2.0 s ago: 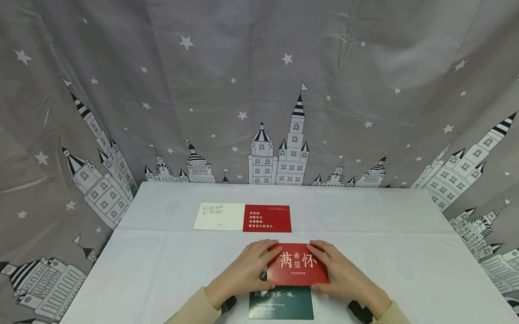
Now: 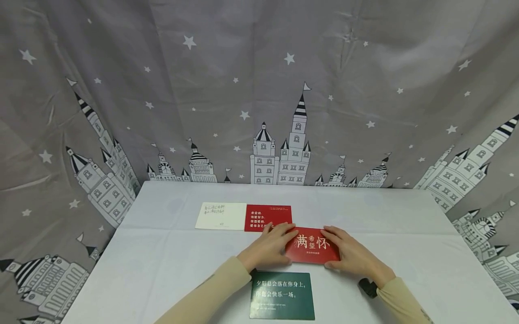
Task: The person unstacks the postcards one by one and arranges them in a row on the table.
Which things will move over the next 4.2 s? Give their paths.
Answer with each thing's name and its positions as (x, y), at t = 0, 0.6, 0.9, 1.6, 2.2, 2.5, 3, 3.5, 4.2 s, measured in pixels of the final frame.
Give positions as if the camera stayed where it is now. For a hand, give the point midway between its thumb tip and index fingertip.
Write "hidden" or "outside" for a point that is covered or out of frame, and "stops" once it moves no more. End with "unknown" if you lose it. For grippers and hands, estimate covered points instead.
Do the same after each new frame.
red postcard with large characters: (311, 245) (315, 240) (316, 237) (317, 232) (317, 226) (316, 224) stops
right hand: (313, 246) (316, 242) (317, 240) (318, 233) (317, 226) (317, 225) (316, 222) stops

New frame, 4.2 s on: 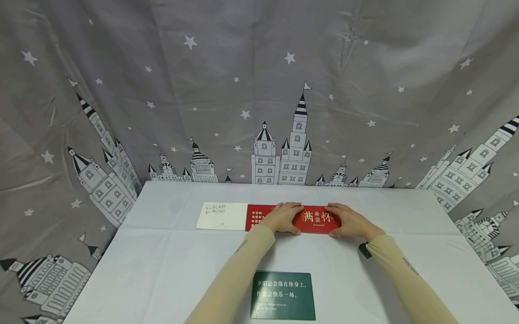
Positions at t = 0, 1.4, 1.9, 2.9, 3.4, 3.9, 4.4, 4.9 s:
right hand: (316, 220) (315, 222) (314, 225) (306, 234) (302, 244) (300, 257) (298, 269) (290, 286)

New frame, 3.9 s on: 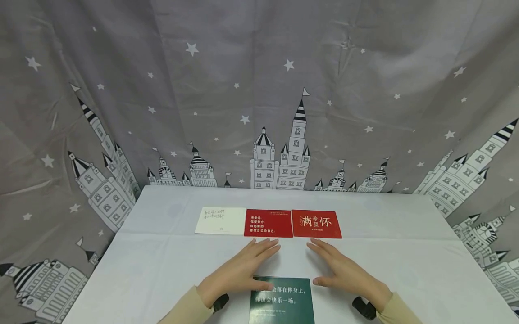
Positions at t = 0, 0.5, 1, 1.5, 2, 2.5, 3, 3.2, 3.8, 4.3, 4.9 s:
green postcard: (281, 301) (281, 301) (281, 301) (281, 301) (281, 301) (281, 302) (283, 301) (284, 299) (283, 295) (278, 293) (265, 286)
left hand: (267, 265) (263, 284) (262, 302) (262, 305) (262, 305) (261, 303) (261, 302) (259, 300) (257, 295) (251, 293) (238, 286)
right hand: (300, 261) (297, 274) (289, 291) (286, 300) (284, 307) (285, 303) (287, 302) (289, 302) (289, 298) (284, 295) (271, 289)

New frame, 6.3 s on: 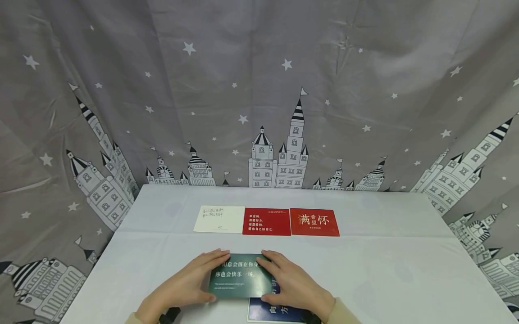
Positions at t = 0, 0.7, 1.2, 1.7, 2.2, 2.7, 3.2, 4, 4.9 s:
green postcard: (242, 274) (229, 272) (221, 269) (214, 267) (204, 266) (198, 264) (192, 262) (185, 261) (185, 259)
left hand: (215, 276) (204, 273) (196, 269) (189, 268) (181, 267) (175, 264) (170, 262) (162, 262) (162, 262)
right hand: (248, 277) (237, 274) (230, 271) (223, 268) (214, 267) (207, 265) (201, 264) (194, 264) (194, 262)

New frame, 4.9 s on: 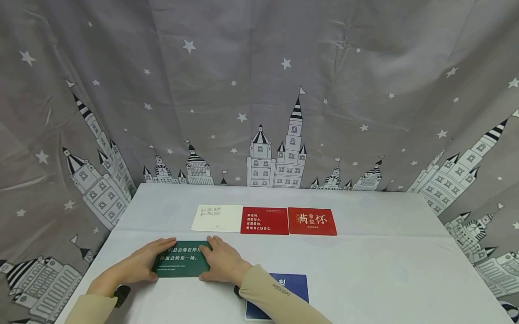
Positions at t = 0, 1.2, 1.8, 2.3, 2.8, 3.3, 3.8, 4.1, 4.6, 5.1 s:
left hand: (159, 261) (188, 258) (204, 258) (214, 262) (231, 270) (242, 279) (255, 293) (260, 301) stops
right hand: (191, 261) (217, 259) (234, 259) (245, 261) (258, 266) (269, 272) (275, 279) (275, 289) (275, 297) (276, 301)

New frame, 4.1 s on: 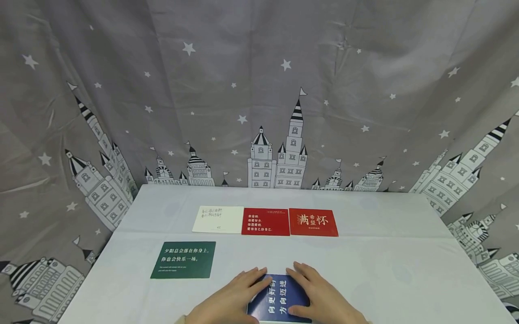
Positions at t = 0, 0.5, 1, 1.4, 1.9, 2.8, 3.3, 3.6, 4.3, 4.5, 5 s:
blue postcard: (279, 298) (279, 298) (279, 299) (279, 299) (280, 297) (273, 288) (263, 282) (258, 278) (246, 267) (243, 265) (241, 262)
left hand: (261, 302) (263, 305) (263, 303) (263, 304) (263, 302) (251, 290) (241, 284) (235, 280) (223, 270) (222, 267) (220, 264)
right hand: (276, 290) (276, 298) (277, 302) (278, 303) (280, 302) (273, 293) (265, 285) (260, 281) (249, 268) (246, 266) (244, 263)

